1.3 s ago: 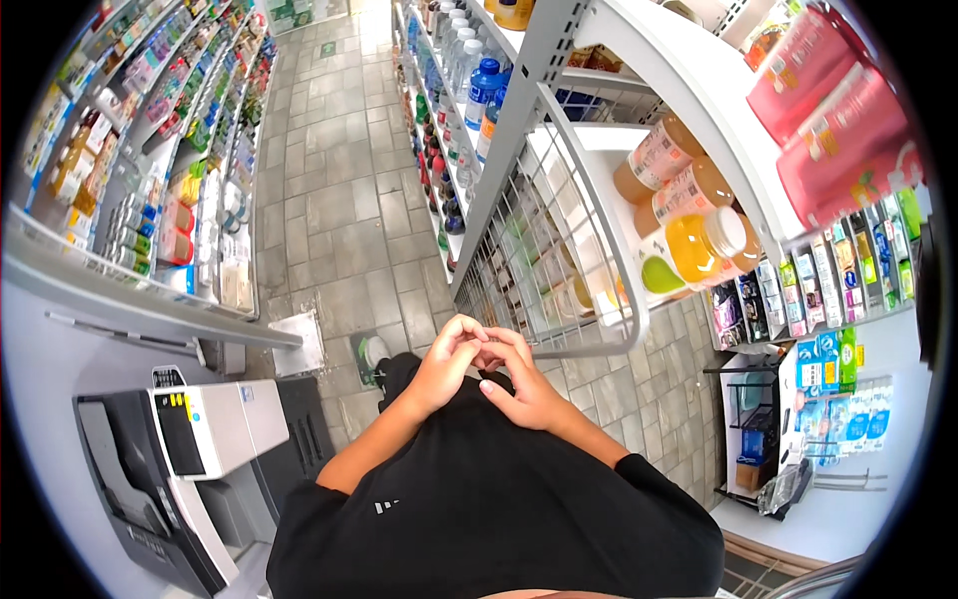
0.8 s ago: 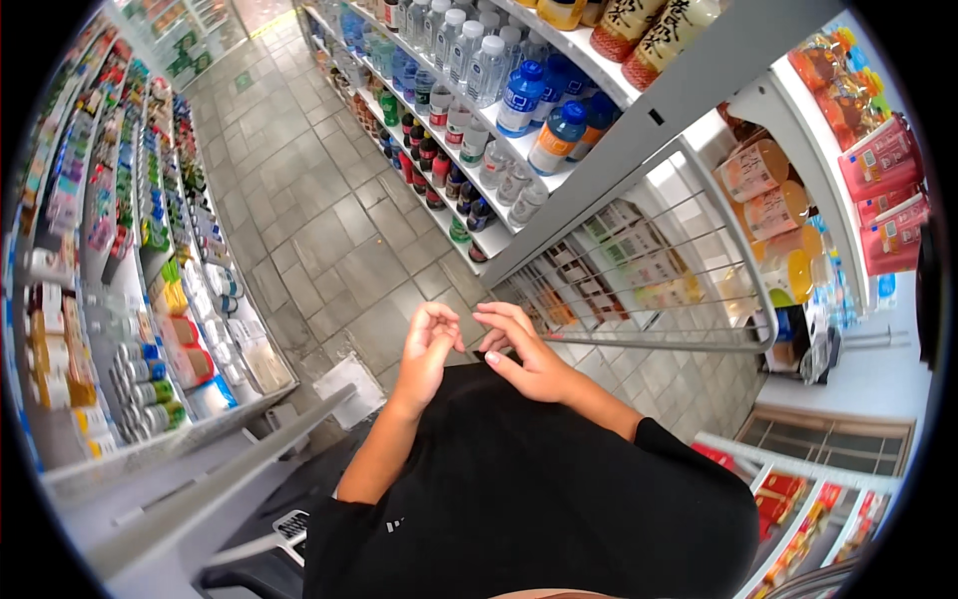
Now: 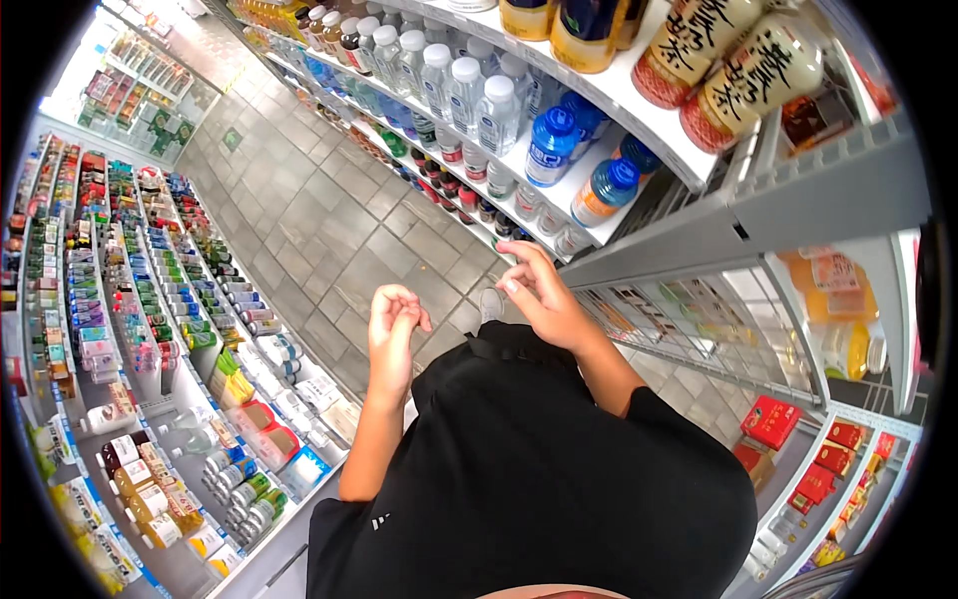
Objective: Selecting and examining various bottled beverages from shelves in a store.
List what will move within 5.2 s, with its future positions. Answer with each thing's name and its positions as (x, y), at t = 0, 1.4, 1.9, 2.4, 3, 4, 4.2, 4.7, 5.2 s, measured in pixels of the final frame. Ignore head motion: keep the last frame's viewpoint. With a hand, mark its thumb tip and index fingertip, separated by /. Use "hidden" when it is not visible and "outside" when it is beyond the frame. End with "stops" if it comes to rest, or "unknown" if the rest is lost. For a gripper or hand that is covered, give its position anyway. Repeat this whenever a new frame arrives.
left hand: (415, 308)/(411, 298) (403, 140)/(408, 133) (420, 143)/(424, 136) (424, 155)/(431, 147) (430, 184)/(444, 175) (421, 178)/(433, 176) (414, 167)/(427, 170) (410, 163)/(423, 171) (404, 158)/(419, 173)
right hand: (511, 285)/(503, 249) (209, 21)/(169, 83) (220, 12)/(204, 42) (358, 139)/(382, 121) (396, 170)/(406, 159) (405, 162)/(415, 157) stops

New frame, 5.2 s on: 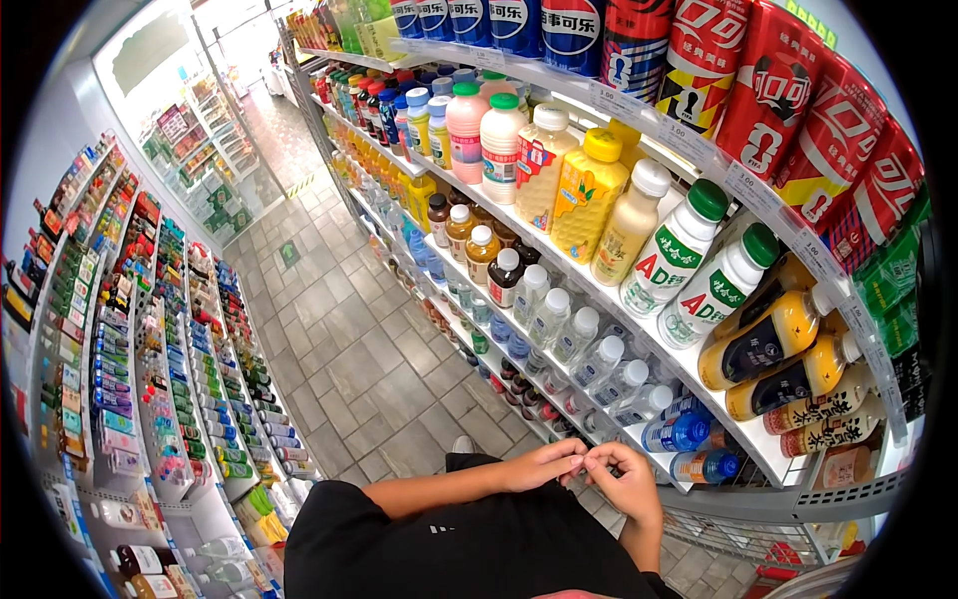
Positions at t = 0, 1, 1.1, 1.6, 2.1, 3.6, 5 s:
left hand: (578, 457)/(584, 466) (580, 464)/(585, 470) (580, 465)/(586, 469) (580, 466)/(587, 471) (578, 466)/(585, 472) (522, 435)/(523, 440) (470, 428)/(471, 436)

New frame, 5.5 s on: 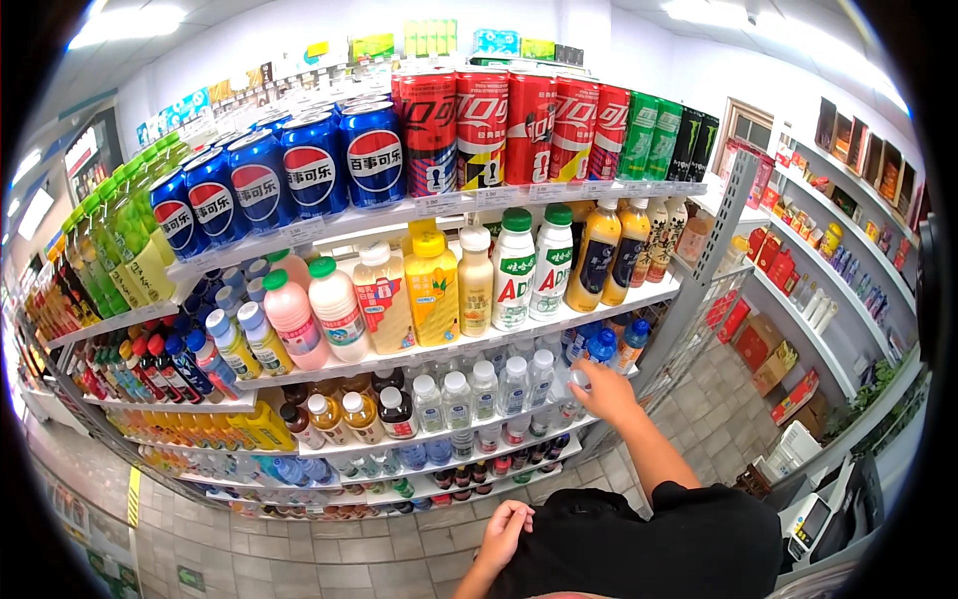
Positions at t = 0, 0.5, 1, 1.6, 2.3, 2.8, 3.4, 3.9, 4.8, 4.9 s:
clear soda water bottle with white cap and blue-white label: (570, 389) (566, 426) (519, 502) (546, 505) (600, 505) (624, 500) (644, 499) (644, 497) (632, 479) (632, 479)
left hand: (522, 510)/(529, 512) (527, 513)/(528, 507) (527, 528)/(498, 505) (566, 514)/(525, 505) (622, 513)/(594, 512) (645, 507)/(616, 492) (655, 511)/(635, 493) (657, 505)/(639, 491) (663, 482)/(658, 488) (662, 483)/(659, 489)
right hand: (574, 388)/(579, 369) (563, 415)/(574, 397) (522, 499)/(521, 480) (553, 501)/(549, 479) (603, 488)/(578, 483) (654, 496)/(606, 497) (677, 490)/(627, 508) (665, 492)/(623, 503) (631, 478)/(622, 484) (630, 478)/(622, 485)

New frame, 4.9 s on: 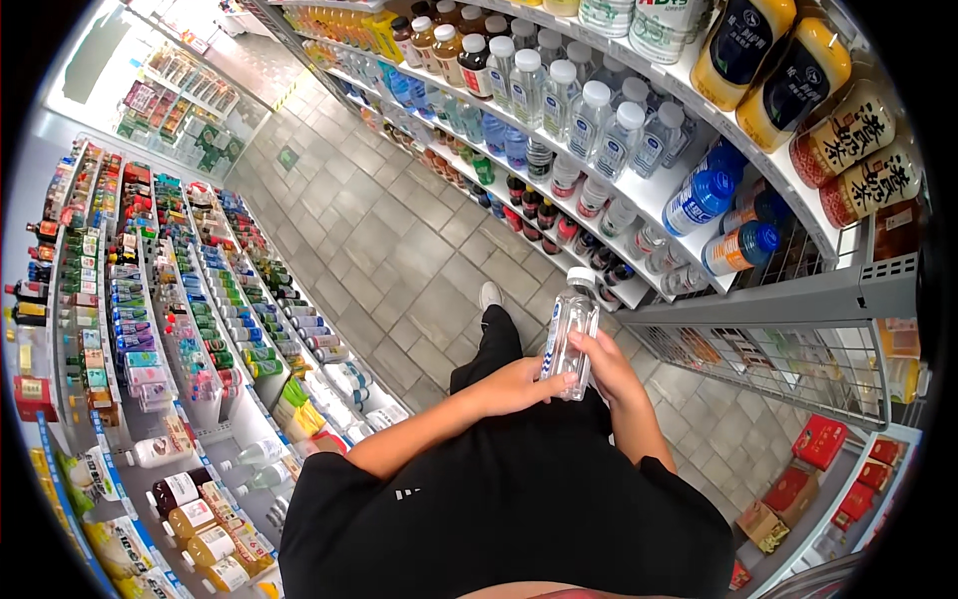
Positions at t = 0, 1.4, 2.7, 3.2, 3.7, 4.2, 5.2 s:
clear soda water bottle with white cap and blue-white label: (570, 337) (593, 352) (610, 354) (605, 347) (602, 347) (599, 346) (621, 351)
left hand: (572, 379)/(572, 385) (585, 407)/(570, 398) (595, 393)/(590, 380) (595, 383)/(592, 380) (591, 374)/(592, 372) (589, 384)/(579, 368) (586, 394)/(577, 357)
right hand: (572, 334)/(563, 332) (636, 314)/(572, 325) (640, 320)/(598, 325) (645, 317)/(601, 318) (644, 323)/(591, 321) (635, 335)/(588, 322) (673, 336)/(619, 313)

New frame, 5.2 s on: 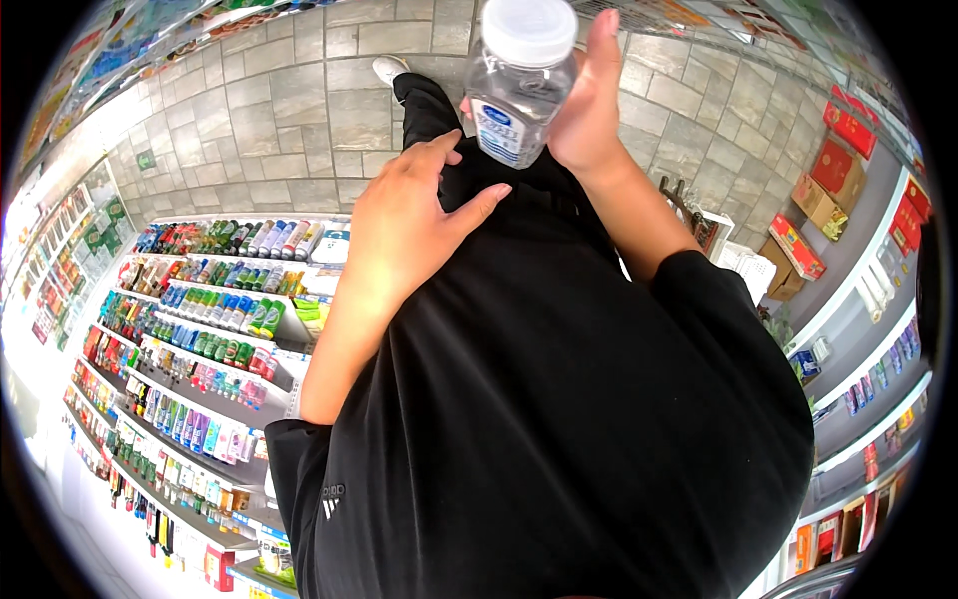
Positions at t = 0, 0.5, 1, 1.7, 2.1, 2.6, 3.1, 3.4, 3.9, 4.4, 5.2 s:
clear soda water bottle with white cap and blue-white label: (518, 87) (517, 69) (258, 35) (75, 101) (137, 75) (93, 157) (156, 163) (164, 174) (187, 171) (186, 166) (157, 211)
left hand: (498, 193)/(451, 137) (494, 217)/(460, 176) (343, 202)/(379, 134) (163, 181)/(222, 122) (189, 195)/(244, 130) (122, 66)/(345, 100) (217, 42)/(300, 111) (226, 52)/(303, 121) (249, 57)/(324, 138) (246, 57)/(319, 137) (180, 64)/(333, 67)
right hand: (610, 20)/(473, 29) outside/(475, 73) outside/(268, 49) unknown

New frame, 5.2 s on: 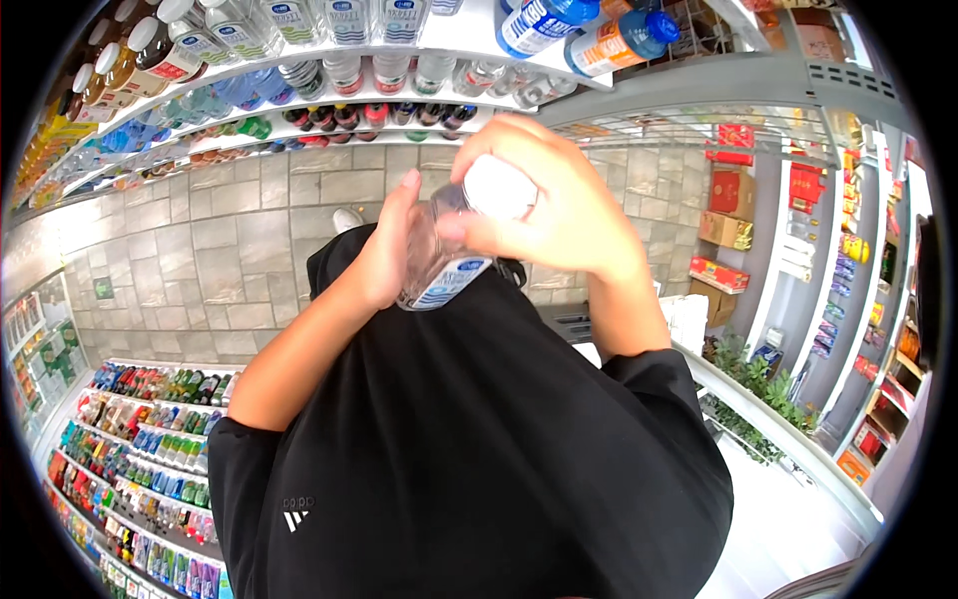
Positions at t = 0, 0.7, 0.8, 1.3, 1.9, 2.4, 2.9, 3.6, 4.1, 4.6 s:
clear soda water bottle with white cap and blue-white label: (457, 240) (500, 232) (470, 172) (501, 38) (478, 14) (481, 5) (466, 5) stops
left hand: (406, 153)/(485, 193) (363, 148)/(441, 162) (317, 157)/(356, 137) (256, 247)/(277, 240) (299, 244)/(321, 238) (296, 232)/(317, 228) (271, 216)/(291, 211) (166, 265)/(198, 159) (208, 272)/(186, 194) (196, 284)/(181, 228)
right hand: (458, 231)/(472, 174) (592, 300)/(572, 235) (561, 226)/(544, 136) (514, 56)/(528, 5) (494, 8)/outside outside outside (191, 318)/(156, 237) (213, 329)/(154, 271) (215, 329)/(162, 281)

